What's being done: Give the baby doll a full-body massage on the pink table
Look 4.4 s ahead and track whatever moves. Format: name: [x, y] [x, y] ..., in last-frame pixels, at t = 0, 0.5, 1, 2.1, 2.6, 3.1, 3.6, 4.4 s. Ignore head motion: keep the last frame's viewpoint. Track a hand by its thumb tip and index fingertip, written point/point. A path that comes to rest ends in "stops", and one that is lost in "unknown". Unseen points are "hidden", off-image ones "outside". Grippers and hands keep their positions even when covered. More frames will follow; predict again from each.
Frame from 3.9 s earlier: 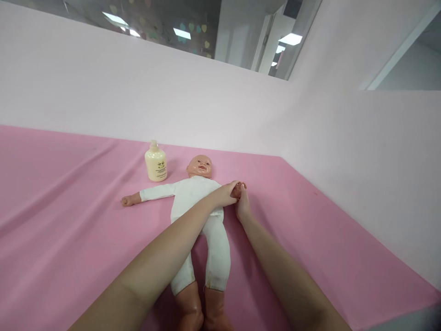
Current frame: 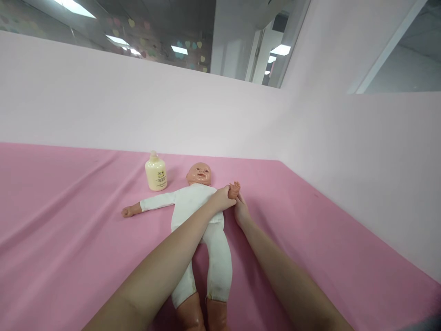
left hand: [232, 201]/[233, 194] [237, 191]/[231, 195] [229, 189]/[229, 186] [232, 197]/[233, 181] [233, 188]/[234, 185] [233, 179]/[230, 191] [232, 194]/[229, 183] [236, 195]/[231, 193]

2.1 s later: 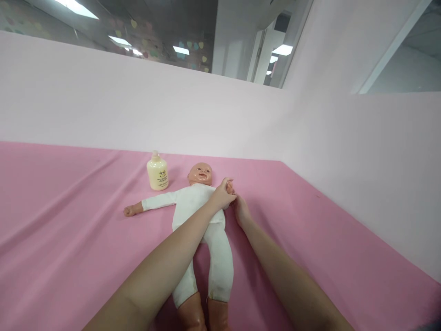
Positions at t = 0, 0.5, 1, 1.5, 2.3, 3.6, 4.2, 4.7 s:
left hand: [234, 197]/[235, 182] [235, 189]/[235, 185] [234, 180]/[231, 191] [233, 194]/[230, 183] [237, 195]/[232, 193] unknown

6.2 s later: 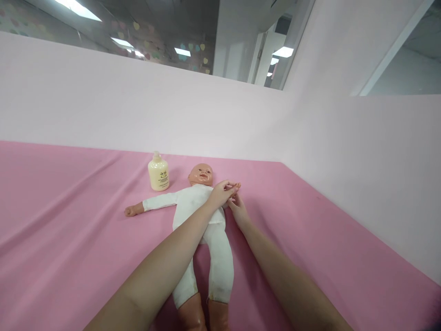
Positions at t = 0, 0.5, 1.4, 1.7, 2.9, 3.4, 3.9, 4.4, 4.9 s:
left hand: [238, 188]/[237, 186] [231, 191]/[234, 187] [236, 191]/[234, 191] [235, 186]/[236, 189] [231, 184]/[236, 189] [235, 196]/[238, 199] [237, 200]/[237, 208] [234, 196]/[234, 205] [227, 194]/[227, 197]
right hand: [225, 197]/[226, 190] [234, 193]/[231, 187] [237, 198]/[233, 187] [236, 198]/[233, 186] [232, 193]/[230, 188] [234, 194]/[235, 185] [231, 197]/[244, 183] [230, 204]/[228, 192] [225, 204]/[221, 195]

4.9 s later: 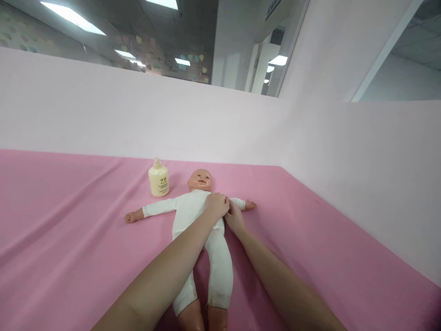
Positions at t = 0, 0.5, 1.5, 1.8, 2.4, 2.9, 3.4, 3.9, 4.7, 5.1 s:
right hand: [224, 209]/[220, 199] [225, 209]/[224, 196] [232, 207]/[227, 201] [232, 207]/[227, 201] [186, 218]/[179, 201] [186, 221]/[179, 208] unknown

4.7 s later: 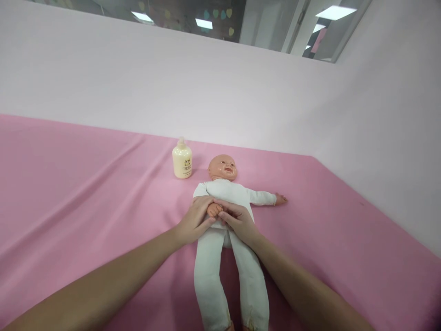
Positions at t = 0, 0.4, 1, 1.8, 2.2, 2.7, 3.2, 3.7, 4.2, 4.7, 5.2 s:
left hand: [217, 216]/[221, 205] [219, 217]/[221, 206] [218, 217]/[220, 205] [218, 213]/[220, 205] [217, 217]/[220, 205] [208, 210]/[220, 204] [208, 211]/[219, 204] [218, 216]/[220, 205] stops

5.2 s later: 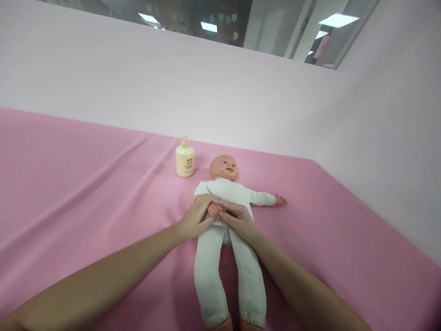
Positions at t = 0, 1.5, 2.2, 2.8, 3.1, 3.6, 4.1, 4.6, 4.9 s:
left hand: [215, 212]/[220, 204] [189, 181]/[192, 176] [196, 213]/[202, 210] [221, 278]/[240, 281] [218, 262]/[221, 264] [214, 255]/[224, 260] [222, 268]/[226, 261] [225, 274]/[230, 259] [226, 290]/[228, 255]
right hand: [219, 212]/[212, 200] [219, 204]/[212, 205] [218, 274]/[189, 262] [219, 252]/[216, 229] [223, 247]/[219, 224] [224, 310]/[202, 251] [225, 255]/[203, 257] [223, 277]/[202, 256] [227, 307]/[202, 258]

